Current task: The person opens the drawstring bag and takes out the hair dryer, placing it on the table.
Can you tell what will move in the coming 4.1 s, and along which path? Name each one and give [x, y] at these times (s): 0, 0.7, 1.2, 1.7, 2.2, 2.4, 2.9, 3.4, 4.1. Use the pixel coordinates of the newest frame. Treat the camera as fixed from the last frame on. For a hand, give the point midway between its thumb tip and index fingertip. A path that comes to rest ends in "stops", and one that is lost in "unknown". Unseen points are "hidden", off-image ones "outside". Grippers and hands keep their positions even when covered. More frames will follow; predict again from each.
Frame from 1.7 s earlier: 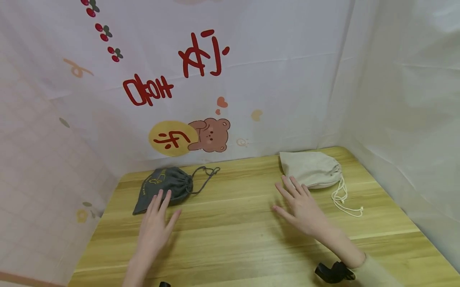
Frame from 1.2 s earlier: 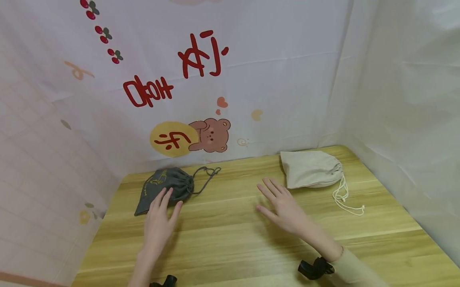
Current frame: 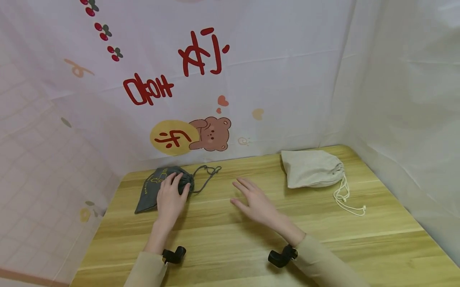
dark gray drawstring bag: [160, 184] [159, 186] [160, 185] [165, 187] [174, 186] [181, 186] [193, 187] [200, 188] [212, 192]
left hand: [186, 180] [187, 181] [189, 184] [194, 188] [200, 191] [204, 194] [212, 199] [217, 204] [228, 212]
right hand: [232, 192] [222, 191] [217, 193] [215, 195] [214, 196] [215, 196] [216, 197] [219, 204] [232, 214]

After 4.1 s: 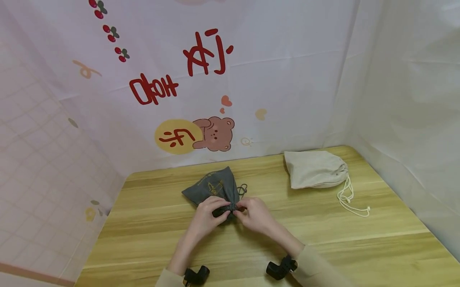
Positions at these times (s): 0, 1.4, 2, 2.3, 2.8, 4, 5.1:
left hand: [231, 210] [228, 209] [227, 208] [224, 206] [225, 205] [214, 201] [210, 202]
right hand: [234, 213] [232, 211] [232, 210] [236, 209] [231, 209] [240, 205] [242, 205]

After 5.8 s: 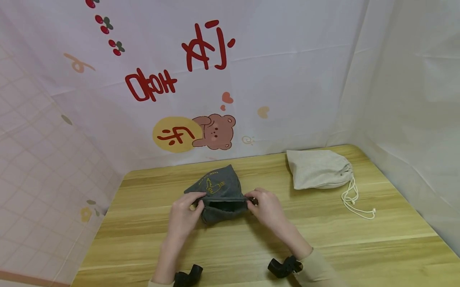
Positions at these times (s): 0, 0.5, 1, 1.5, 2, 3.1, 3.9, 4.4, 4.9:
left hand: [204, 199] [209, 200] [188, 193] [183, 192] [204, 201] [215, 202] [202, 199] stops
right hand: [246, 201] [242, 203] [244, 205] [241, 207] [242, 205] [240, 203] [229, 216] [231, 208] [227, 205]

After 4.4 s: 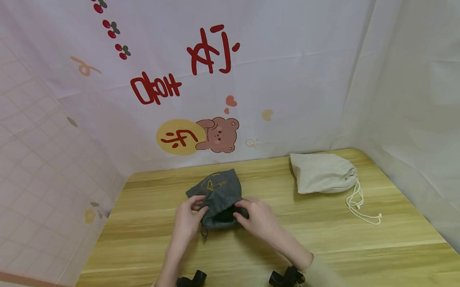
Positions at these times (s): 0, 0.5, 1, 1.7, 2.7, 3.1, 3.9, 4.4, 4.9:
dark folding hair dryer: [226, 214] [226, 214] [226, 214] [221, 209] [226, 208] [227, 207] [229, 208] [234, 211] [239, 213]
left hand: [207, 203] [206, 203] [204, 203] [204, 203] [208, 201] [213, 203] [211, 201] [216, 203] [222, 211]
right hand: [234, 211] [230, 209] [225, 209] [221, 206] [229, 205] [229, 205] [232, 205] [240, 213] [242, 212]

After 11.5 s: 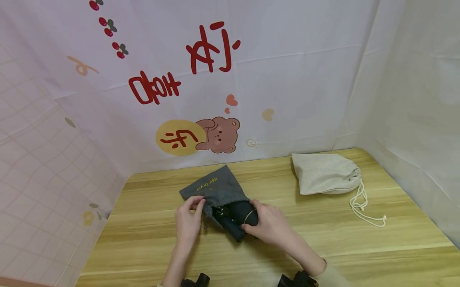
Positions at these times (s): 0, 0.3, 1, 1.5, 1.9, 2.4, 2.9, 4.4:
dark folding hair dryer: [234, 215] [234, 216] [234, 217] [233, 218] [232, 219] [232, 218] [229, 220] [210, 231]
left hand: [204, 200] [206, 202] [206, 211] [204, 212] [204, 219] [202, 215] [195, 210] [183, 204]
right hand: [247, 215] [247, 217] [245, 216] [244, 217] [244, 218] [245, 217] [242, 219] [220, 229]

